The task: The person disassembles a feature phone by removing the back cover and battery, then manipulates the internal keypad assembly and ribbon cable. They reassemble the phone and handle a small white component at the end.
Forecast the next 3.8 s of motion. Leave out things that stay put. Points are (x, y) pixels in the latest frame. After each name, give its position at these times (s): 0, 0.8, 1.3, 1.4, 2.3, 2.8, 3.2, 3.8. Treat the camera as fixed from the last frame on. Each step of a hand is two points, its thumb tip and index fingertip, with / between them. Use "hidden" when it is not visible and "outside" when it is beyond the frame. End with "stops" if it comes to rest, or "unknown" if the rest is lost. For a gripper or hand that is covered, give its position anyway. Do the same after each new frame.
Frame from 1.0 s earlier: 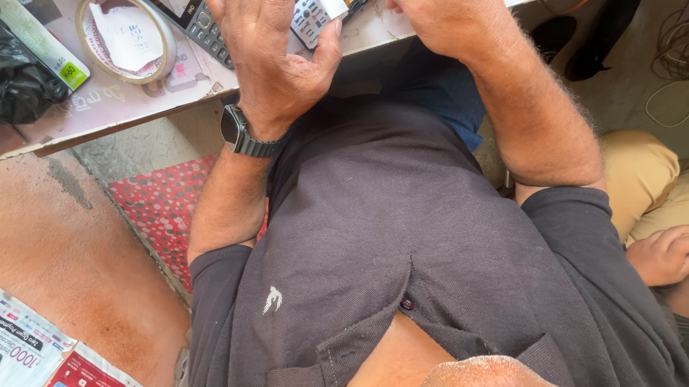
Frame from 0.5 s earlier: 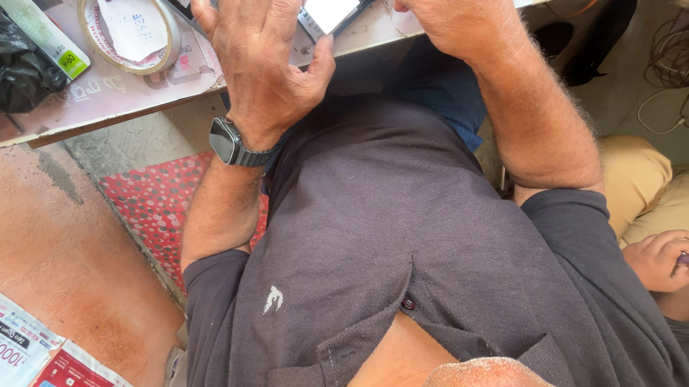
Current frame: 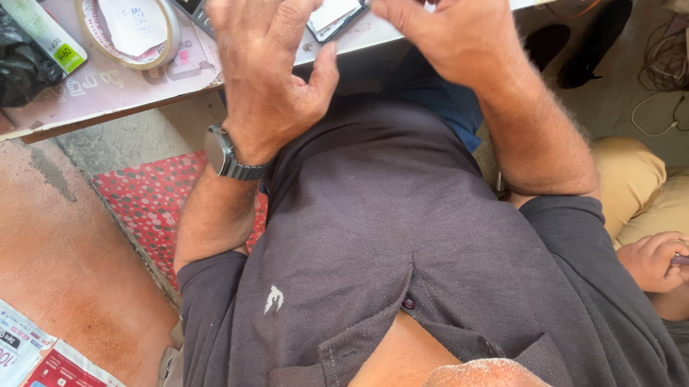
small white component: hidden (359, 30) (361, 28) (362, 32) (368, 34) (364, 36) (366, 38) (374, 56)
left hand: (322, 46)/outside (351, 33)/(351, 27) (347, 35)/(346, 28) (351, 33)/(346, 31) (363, 30)/(361, 32) (358, 40)/(354, 36) (359, 42)/(356, 28) (368, 52)/(365, 46)
right hand: (388, 18)/(389, 8) (368, 30)/(369, 28) (371, 24)/(372, 24) (372, 25)/(375, 29) (372, 31)/(374, 35) (369, 34)/(374, 36) (369, 37)/(366, 33) (376, 41)/(380, 48)

